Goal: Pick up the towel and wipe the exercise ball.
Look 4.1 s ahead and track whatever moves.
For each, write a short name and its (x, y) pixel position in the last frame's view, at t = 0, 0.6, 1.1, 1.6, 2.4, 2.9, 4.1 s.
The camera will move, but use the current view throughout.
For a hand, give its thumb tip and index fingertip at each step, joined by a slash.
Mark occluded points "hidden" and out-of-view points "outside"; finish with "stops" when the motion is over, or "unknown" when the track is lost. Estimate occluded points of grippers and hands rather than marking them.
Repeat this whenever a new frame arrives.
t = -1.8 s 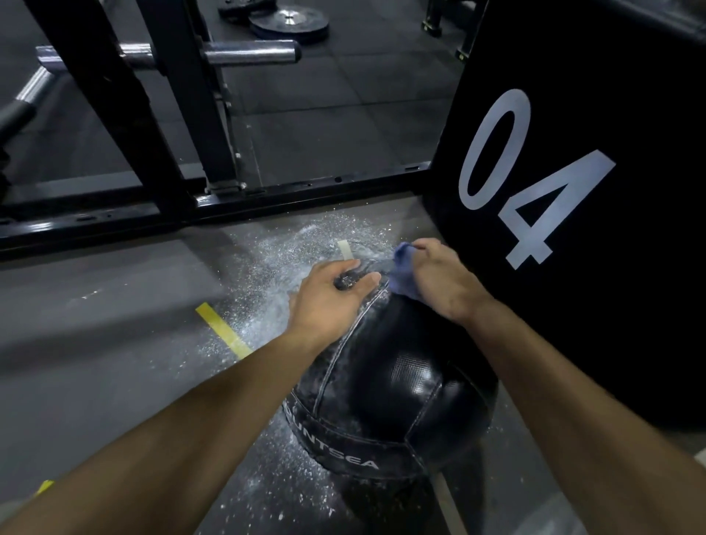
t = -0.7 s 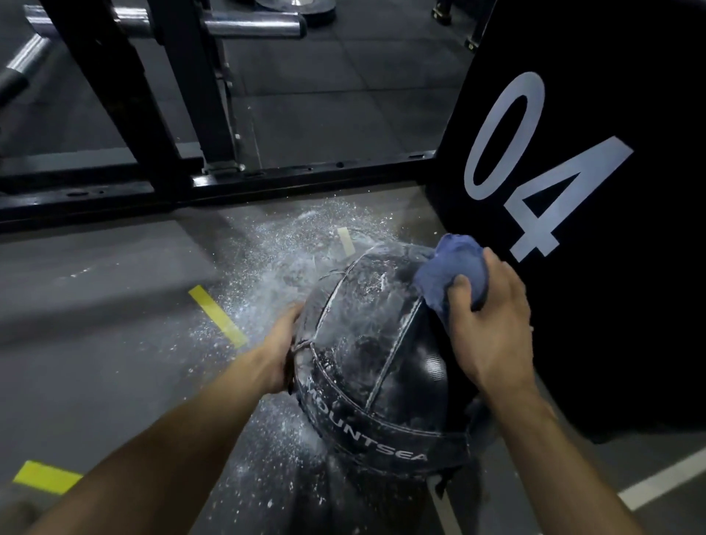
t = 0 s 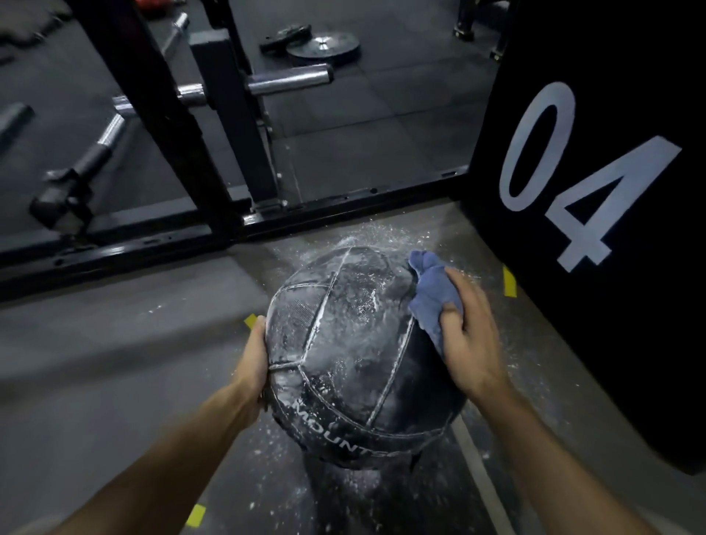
black medicine ball: (366, 355) (385, 329) (389, 322) (392, 333) (385, 354) (401, 350) (395, 373)
blue towel: (434, 295) (446, 261) (379, 360) (420, 248) (382, 343) (396, 248) (415, 295)
left hand: (266, 312)/(305, 353) (358, 255)/(348, 233) (360, 246)/(355, 230) (365, 272)/(359, 251) (347, 314)/(343, 285) (365, 300)/(356, 273) (369, 302)/(376, 274)
right hand: (446, 305)/(443, 270) (457, 260)/(435, 257) (364, 410)/(355, 363) (419, 243)/(421, 228) (361, 378)/(366, 313) (377, 233)/(389, 250) (419, 310)/(418, 269)

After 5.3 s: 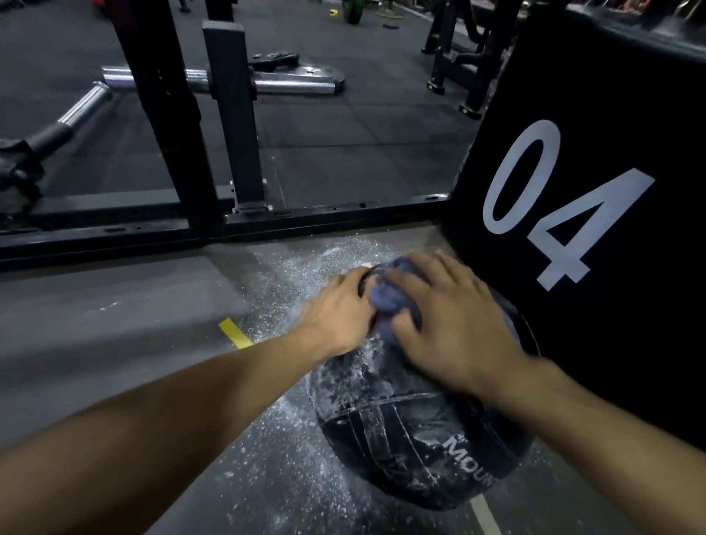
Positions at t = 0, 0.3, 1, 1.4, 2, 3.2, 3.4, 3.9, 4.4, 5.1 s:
black medicine ball: (424, 384) (433, 377) (446, 356) (418, 370) (426, 365) (436, 380) (440, 392) (457, 387) (450, 397) (448, 363)
blue towel: (393, 293) (444, 333) (497, 294) (514, 309) (462, 273) (434, 285) (409, 352) (467, 277) (410, 325) (403, 269)
left hand: (375, 277)/(371, 269) (360, 272)/(355, 288) (348, 291)/(357, 340) (336, 294)/(334, 310) (384, 318)/(351, 279) (401, 362)/(381, 290) (385, 391)/(371, 297) (438, 403)/(404, 298) (445, 397)/(393, 286) (442, 375)/(383, 277)
right hand: (398, 316)/(385, 277) (440, 361)/(441, 295) (495, 299)/(512, 254) (516, 310)/(511, 277) (469, 276)/(459, 246) (445, 287)/(426, 254) (397, 416)/(376, 352) (449, 263)/(443, 270) (415, 346)/(396, 300) (387, 252)/(399, 255)

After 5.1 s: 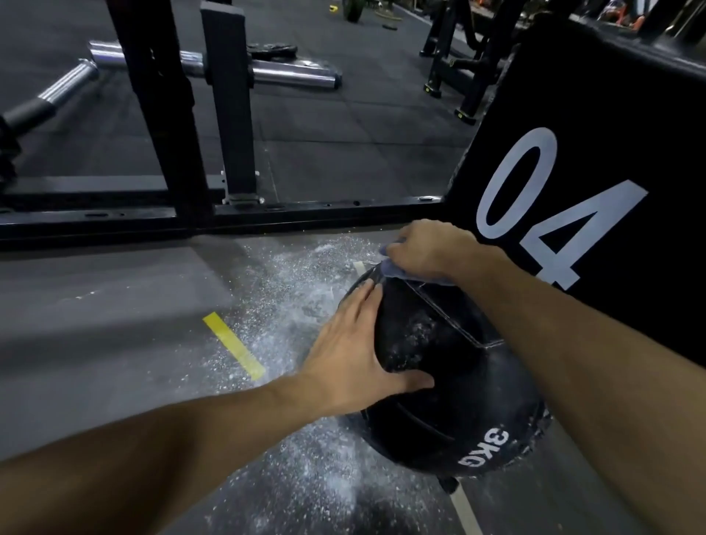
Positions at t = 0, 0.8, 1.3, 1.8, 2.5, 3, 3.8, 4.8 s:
black medicine ball: (441, 366) (454, 349) (475, 348) (456, 372) (418, 379) (418, 372) (423, 375) (413, 362)
blue towel: (399, 268) (470, 282) (536, 289) (545, 322) (501, 314) (455, 335) (428, 293) (432, 294)
left hand: (436, 379)/(379, 276) (436, 336)/(380, 264) (377, 282)/(371, 319) (369, 293)/(370, 335) (411, 318)/(381, 255) (400, 304)/(375, 258) (404, 309)/(391, 267) (394, 274)/(389, 251)
right hand: (384, 250)/(394, 254) (478, 290)/(468, 251) (535, 273)/(528, 271) (540, 286)/(524, 272) (502, 292)/(479, 298) (452, 367)/(453, 307) (437, 312)/(413, 271) (435, 317)/(435, 268)

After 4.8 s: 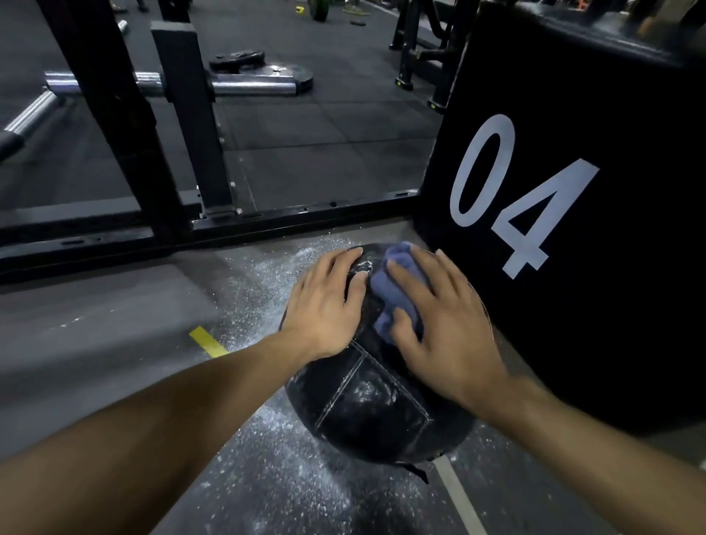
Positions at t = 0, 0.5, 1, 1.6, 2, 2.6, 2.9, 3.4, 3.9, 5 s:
black medicine ball: (386, 355) (389, 358) (395, 347) (399, 341) (401, 348) (375, 330) (381, 310) (377, 311) (377, 311) (341, 372)
blue towel: (395, 289) (428, 290) (421, 247) (389, 358) (386, 246) (365, 335) (422, 251) (415, 247) (349, 268) (436, 315)
left hand: (359, 272)/(356, 251) (355, 286)/(355, 262) (345, 283)/(353, 255) (356, 271)/(363, 248) (357, 280)/(359, 253) (309, 261)/(311, 245) (322, 251)/(314, 238) (307, 256)/(304, 241) (302, 255)/(298, 245) (239, 326)/(264, 367)
right hand: (398, 310)/(396, 263) (438, 295)/(433, 260) (428, 240)/(412, 229) (389, 413)/(365, 362) (382, 236)/(379, 233) (375, 379)/(351, 329) (427, 252)/(428, 222) (419, 254)/(411, 228) (354, 297)/(342, 260) (421, 265)/(408, 282)

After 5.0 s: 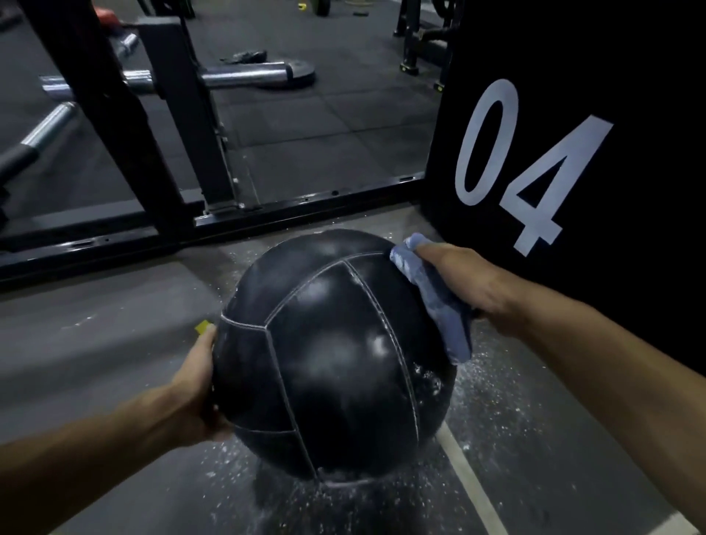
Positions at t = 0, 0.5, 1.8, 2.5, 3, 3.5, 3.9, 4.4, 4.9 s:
black medicine ball: (335, 356) (353, 349) (341, 268) (344, 274) (362, 280) (368, 282) (377, 285) (417, 288) (406, 284)
blue towel: (434, 292) (439, 264) (394, 210) (370, 206) (357, 202) (384, 265) (357, 206) (446, 211) (402, 260)
left hand: (229, 312)/(260, 354) (281, 258)/(274, 245) (333, 186)/(333, 180) (324, 204)/(317, 198) (337, 208)/(326, 201) (336, 210)/(329, 209) (353, 218)/(351, 209) (400, 224)/(387, 211) (366, 222)/(364, 209)
right hand: (414, 239)/(403, 259) (428, 234)/(424, 254) (409, 208)/(398, 193) (385, 192)/(383, 190) (370, 200)/(352, 186) (380, 289)/(383, 243) (373, 189)/(359, 197) (457, 211)/(429, 209) (399, 297)/(388, 248)

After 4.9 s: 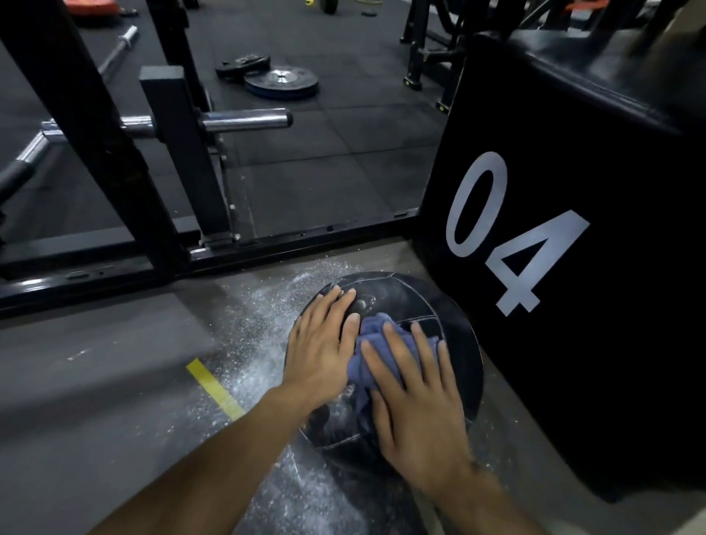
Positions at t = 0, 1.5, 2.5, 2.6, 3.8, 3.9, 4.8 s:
black medicine ball: (386, 373) (389, 348) (355, 347) (353, 345) (340, 323) (340, 323) (333, 331)
blue towel: (383, 355) (429, 289) (353, 283) (363, 314) (361, 299) (358, 315) (375, 316)
left hand: (351, 314)/(351, 289) (342, 302)/(331, 281) (303, 277)/(306, 267) (300, 277)/(303, 267) (303, 266)/(308, 253) (304, 264)/(308, 250) (237, 284)/(257, 305)
right hand: (378, 393)/(371, 341) (435, 289)/(441, 262) (365, 295)/(363, 263) (369, 338)/(373, 296) (359, 318)/(368, 281) (352, 335)/(366, 297) (375, 326)/(403, 290)

